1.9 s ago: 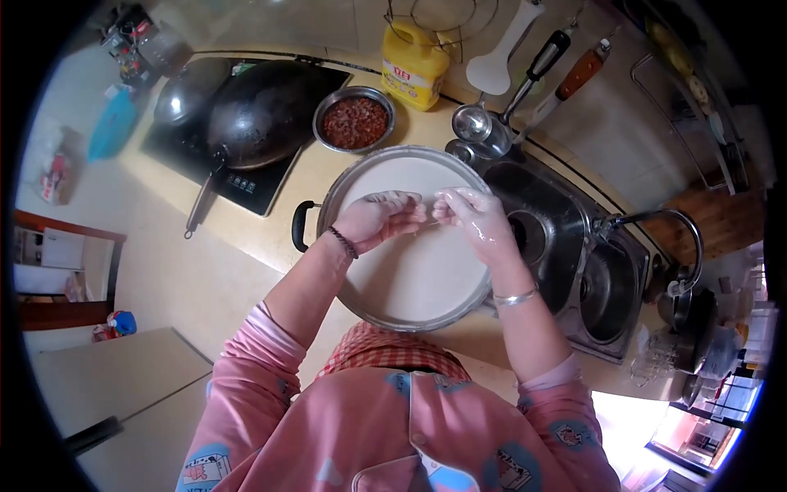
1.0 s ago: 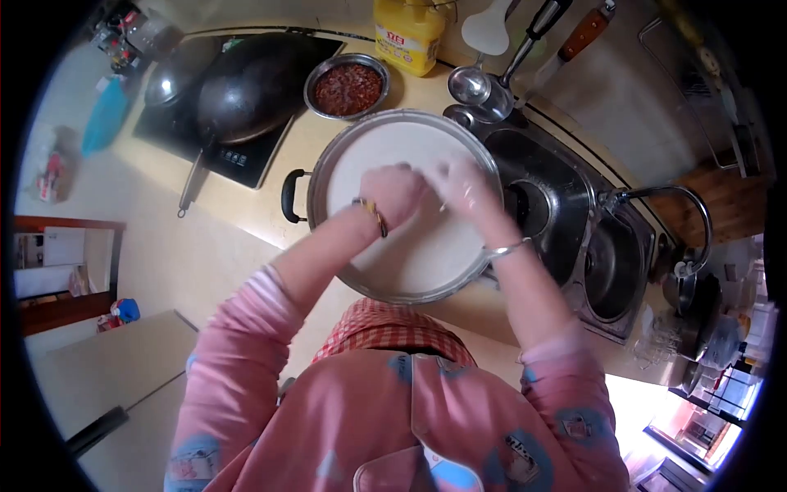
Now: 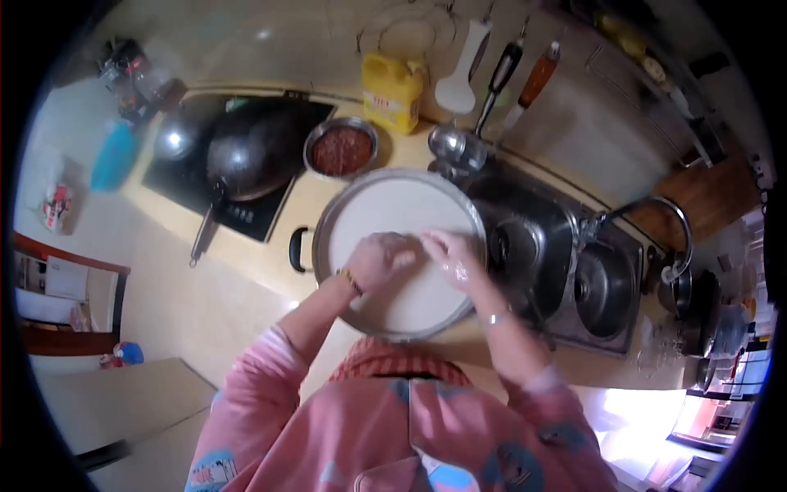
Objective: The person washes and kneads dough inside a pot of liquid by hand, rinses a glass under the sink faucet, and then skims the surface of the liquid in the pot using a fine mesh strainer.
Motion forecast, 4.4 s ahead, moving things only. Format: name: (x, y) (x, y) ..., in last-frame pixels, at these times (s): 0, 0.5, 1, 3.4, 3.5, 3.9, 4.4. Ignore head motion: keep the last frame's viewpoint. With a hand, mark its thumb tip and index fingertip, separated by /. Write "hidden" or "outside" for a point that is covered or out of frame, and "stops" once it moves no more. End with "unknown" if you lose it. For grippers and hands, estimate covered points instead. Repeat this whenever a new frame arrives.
chrome faucet lever: (587, 242) (587, 242) (599, 260) (594, 245) stops
left hand: (409, 249)/(407, 242) (405, 275)/(411, 253) (469, 232)/(467, 239) (553, 255)/(552, 244) (525, 247)/(523, 246) (551, 233)/(548, 240) (544, 251)/(539, 254)
right hand: (427, 238)/(430, 228) (428, 248)/(425, 233) (597, 270)/(589, 274) (528, 242)/(530, 241) (533, 250)/(534, 248) (632, 336)/(628, 341) (645, 364)/(638, 371)

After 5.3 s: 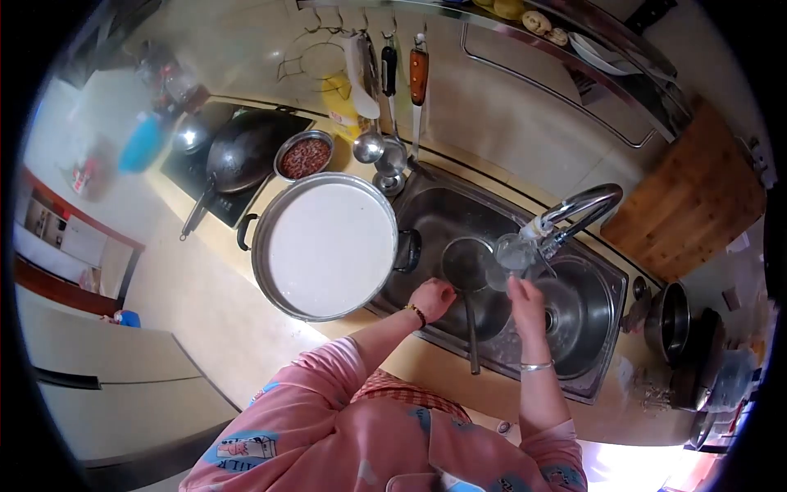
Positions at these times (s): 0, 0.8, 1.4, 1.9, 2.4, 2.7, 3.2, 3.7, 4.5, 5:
clear glass mug: (512, 258) (503, 259) (509, 259) (508, 257) (485, 278) (472, 254) (415, 203) (390, 207) (398, 189) (505, 274)
left hand: (453, 296)/(449, 292) (483, 292)/(476, 246) (509, 283)/(505, 237) (508, 277)/(500, 235) (488, 299)/(474, 255) (475, 284)/(448, 238) (427, 328)/(426, 308) (416, 326)/(416, 310) (417, 333)/(418, 316) (433, 328)/(434, 315)
right hand: (511, 280)/(511, 293) (507, 282)/(508, 297) (511, 281)/(513, 295) (541, 273)/(541, 274) (502, 302)/(498, 302) (490, 274)/(485, 282) (437, 205)/(445, 216) (394, 203)/(410, 203) (384, 207)/(394, 207) (517, 283)/(510, 293)

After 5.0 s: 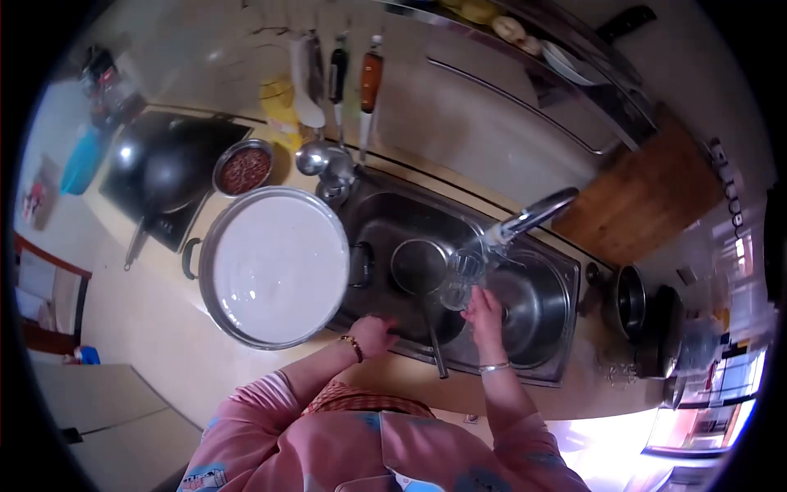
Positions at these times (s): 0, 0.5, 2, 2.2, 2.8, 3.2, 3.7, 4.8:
clear glass mug: (461, 278) (473, 272) (469, 255) (471, 254) (466, 258) (468, 263) (434, 259) (350, 225)
left hand: (396, 339)/(394, 326) (467, 285)/(463, 292) (453, 266)/(453, 270) (454, 265)/(454, 269) (449, 268)/(449, 272) (449, 274)/(448, 279) (420, 278)/(425, 287) (339, 243)/(352, 248)
right hand: (476, 287)/(470, 297) (453, 311)/(458, 297) (511, 273)/(514, 266) (512, 272)/(513, 267) (511, 271)/(513, 266) (528, 268)/(533, 266) (455, 256)/(425, 254) (369, 197)/(367, 212)

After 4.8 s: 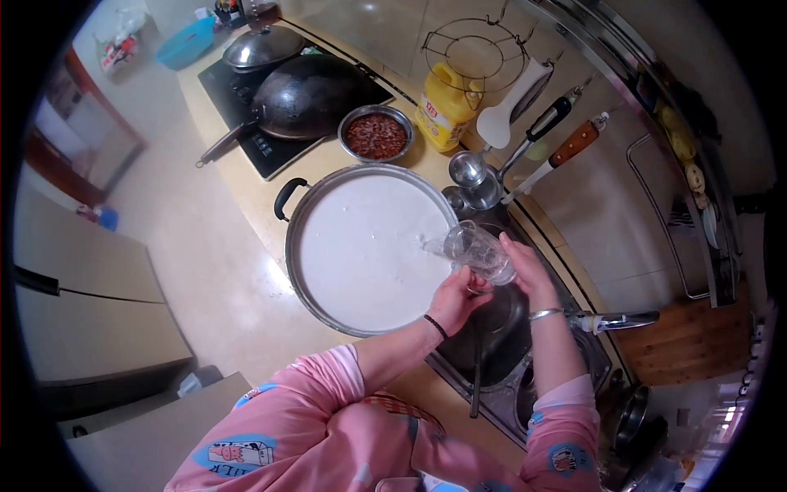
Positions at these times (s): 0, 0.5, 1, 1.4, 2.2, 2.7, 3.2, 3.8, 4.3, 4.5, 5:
clear glass mug: (478, 252) (469, 248) (458, 232) (511, 302) (562, 333) (559, 335) (557, 333) (554, 334) (551, 337) (540, 324) (508, 282)
left hand: (465, 266)/(476, 277) (455, 260)/(466, 271) (438, 255)/(439, 265) (488, 298)/(484, 314) (541, 337)/(530, 339) (536, 339)/(527, 341) (535, 340)/(525, 342) (531, 340)/(522, 341) (527, 342)/(518, 347) (517, 332)/(508, 339) (488, 283)/(484, 298)
right hand: (505, 235)/(493, 246) (495, 229)/(503, 240) (456, 237)/(493, 199) (536, 342)/(548, 331) (563, 350)/(566, 344) (562, 351)/(573, 344) (561, 351)/(574, 345) (564, 352)/(572, 347) (557, 358)/(551, 368) (501, 360)/(505, 361) (477, 358)/(487, 354)

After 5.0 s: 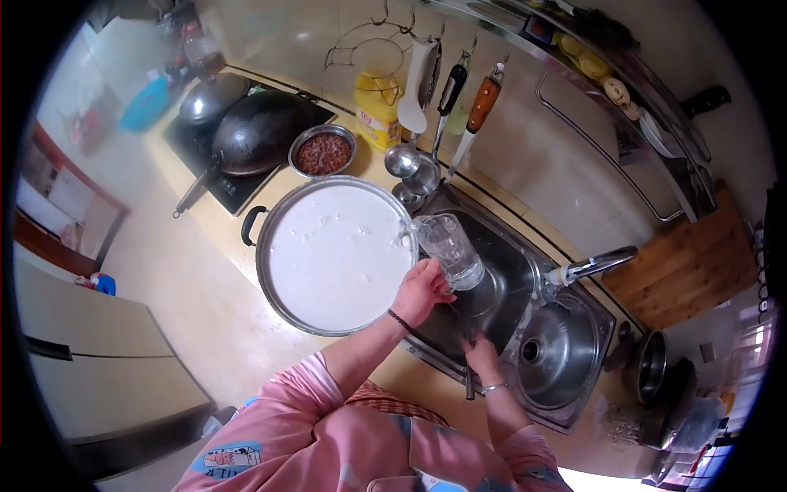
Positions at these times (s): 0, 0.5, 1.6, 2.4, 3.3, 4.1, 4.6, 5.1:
clear glass mug: (450, 251) (441, 244) (451, 253) (613, 412) (599, 428) stops
long-handled fine mesh strainer: (472, 290) (469, 292) (467, 283) (540, 366) (531, 341) (486, 279) (479, 297) (489, 324)
left hand: (437, 259)/(437, 274) (421, 252)/(427, 264) (416, 260)/(413, 277) (598, 415)/(589, 419) (572, 463)/(588, 458) (432, 393)/(437, 387) (476, 355)/(476, 371) (455, 365)/(449, 371)
right hand: (464, 340)/(475, 334) (460, 344)/(472, 341) (489, 365)/(496, 361) (513, 451)/(506, 453) (510, 437)/(505, 440) (491, 381)/(499, 377) (488, 363)/(476, 375) (555, 313)/(553, 311)

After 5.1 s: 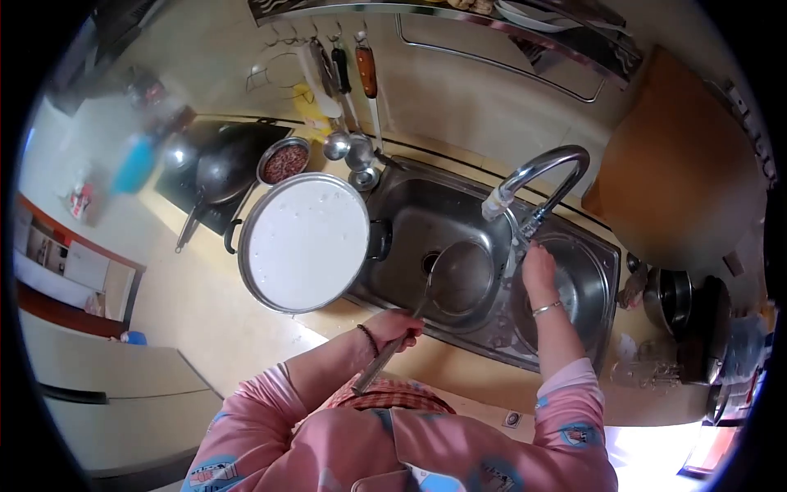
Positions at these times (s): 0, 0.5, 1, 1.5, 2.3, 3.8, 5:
long-handled fine mesh strainer: (462, 277) (477, 272) (470, 273) (466, 253) (434, 260) (470, 279) (302, 195)
left hand: (423, 320)/(417, 327) (437, 313)/(443, 320) (417, 319)/(416, 319) (406, 312)/(407, 292) (404, 309)/(397, 293) (246, 294)/(250, 295) (235, 219)/(240, 229)
right hand: (532, 250)/(531, 249) (533, 251)/(532, 251) (535, 251)/(533, 247) (533, 250)/(531, 246) (531, 269)/(537, 278) (434, 393)/(442, 397) (327, 300)/(342, 298)

